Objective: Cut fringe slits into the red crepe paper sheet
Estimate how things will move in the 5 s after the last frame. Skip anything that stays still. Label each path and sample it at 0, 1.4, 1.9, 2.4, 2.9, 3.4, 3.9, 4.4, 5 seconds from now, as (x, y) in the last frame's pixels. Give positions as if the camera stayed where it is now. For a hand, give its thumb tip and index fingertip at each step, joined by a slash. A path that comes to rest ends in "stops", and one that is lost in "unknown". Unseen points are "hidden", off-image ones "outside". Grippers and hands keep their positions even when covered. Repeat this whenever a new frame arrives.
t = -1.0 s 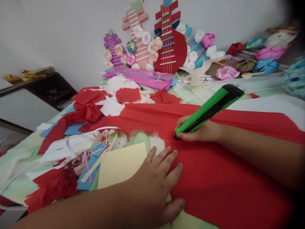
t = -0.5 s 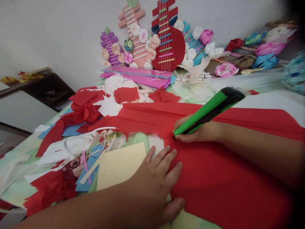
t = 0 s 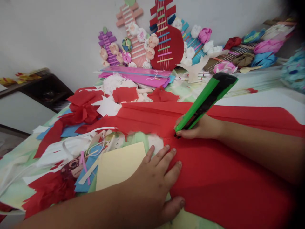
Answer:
green and black utility knife: (206, 102) (211, 105) (212, 103) (210, 99) (205, 110) (200, 103) (185, 111) (198, 102) (200, 98)
right hand: (178, 135)/(180, 134) (182, 136)/(185, 137) (183, 136)/(186, 136) (183, 133)/(185, 134) (183, 139)/(189, 138) (184, 137)/(189, 136) (183, 140)/(190, 138) (184, 136)/(186, 136) (183, 132)/(184, 132)

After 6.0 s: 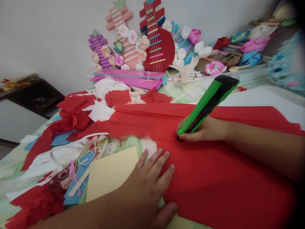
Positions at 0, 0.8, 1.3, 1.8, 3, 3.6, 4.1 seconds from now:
green and black utility knife: (207, 106) (210, 107) (208, 103) (212, 107) (210, 101) (216, 92) (233, 101)
left hand: (170, 204)/(174, 168) (171, 206)/(174, 168) (171, 204)/(175, 168) (170, 206)/(174, 168) (170, 205)/(173, 169) (176, 208)/(174, 168) (187, 214)/(175, 184)
right hand: (182, 138)/(182, 138) (181, 141)/(186, 141) (182, 138)/(188, 139) (184, 139)/(187, 140) (186, 138)/(190, 139) (185, 121)/(184, 122) (190, 131)/(200, 135)

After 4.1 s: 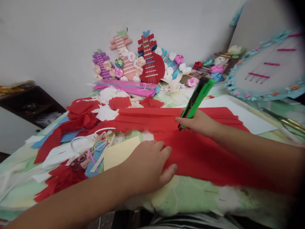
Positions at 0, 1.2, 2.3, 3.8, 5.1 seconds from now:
green and black utility knife: (196, 101) (193, 108) (204, 104) (194, 104) (199, 106)
left hand: (174, 163)/(168, 154) (175, 153)/(171, 144) (174, 151)/(174, 142) (167, 144)/(164, 153) (173, 154)/(175, 148)
right hand: (175, 120)/(182, 123) (173, 124)/(179, 128) (178, 112)/(181, 120) (172, 121)/(177, 128) (171, 125)/(179, 128)

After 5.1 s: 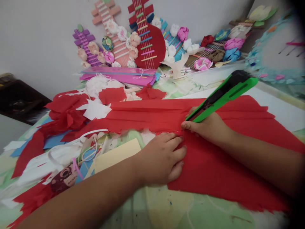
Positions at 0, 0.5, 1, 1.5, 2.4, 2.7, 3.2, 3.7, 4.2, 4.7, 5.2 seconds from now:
green and black utility knife: (221, 96) (213, 95) (217, 98) (215, 96) (218, 94) (210, 98) (212, 96) (212, 96) (218, 98) (226, 94) (213, 99)
right hand: (179, 123)/(189, 126) (178, 127)/(191, 128) (178, 129)/(190, 127) (179, 127)/(190, 129) (180, 127)/(192, 129) (179, 128)/(190, 132) (180, 127)/(190, 131) (180, 127)/(190, 130) (180, 132)/(194, 131) (181, 129)/(193, 128) (180, 134)/(192, 133)

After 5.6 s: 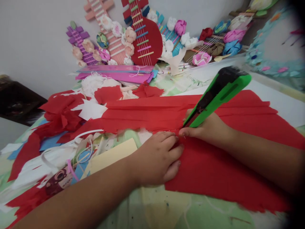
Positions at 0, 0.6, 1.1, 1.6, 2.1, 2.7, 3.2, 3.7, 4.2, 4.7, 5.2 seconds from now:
green and black utility knife: (216, 97) (206, 95) (210, 97) (212, 94) (217, 96) (213, 93) (215, 104) (210, 93) (207, 96) (207, 98) (214, 86)
right hand: (177, 131)/(191, 128) (178, 134)/(188, 131) (178, 134)/(191, 132) (181, 134)/(192, 131) (181, 135)/(193, 133) (179, 132)/(192, 134) (178, 138)/(191, 136) (181, 135)/(191, 132) (179, 137)/(192, 134) (180, 141)/(191, 134) (185, 126)/(194, 129)

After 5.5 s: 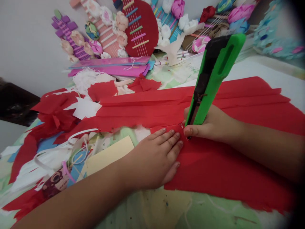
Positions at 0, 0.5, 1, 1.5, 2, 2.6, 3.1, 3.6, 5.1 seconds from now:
green and black utility knife: (212, 80) (209, 83) (209, 84) (217, 83) (212, 80) (220, 86) (233, 98) (219, 87) (212, 97)
right hand: (179, 133)/(192, 130) (179, 136)/(193, 131) (178, 138)/(193, 132) (178, 139)/(194, 129) (183, 139)/(196, 132) (179, 142)/(195, 134) (180, 151)/(193, 138) (179, 141)/(192, 131) (180, 145)/(195, 138)

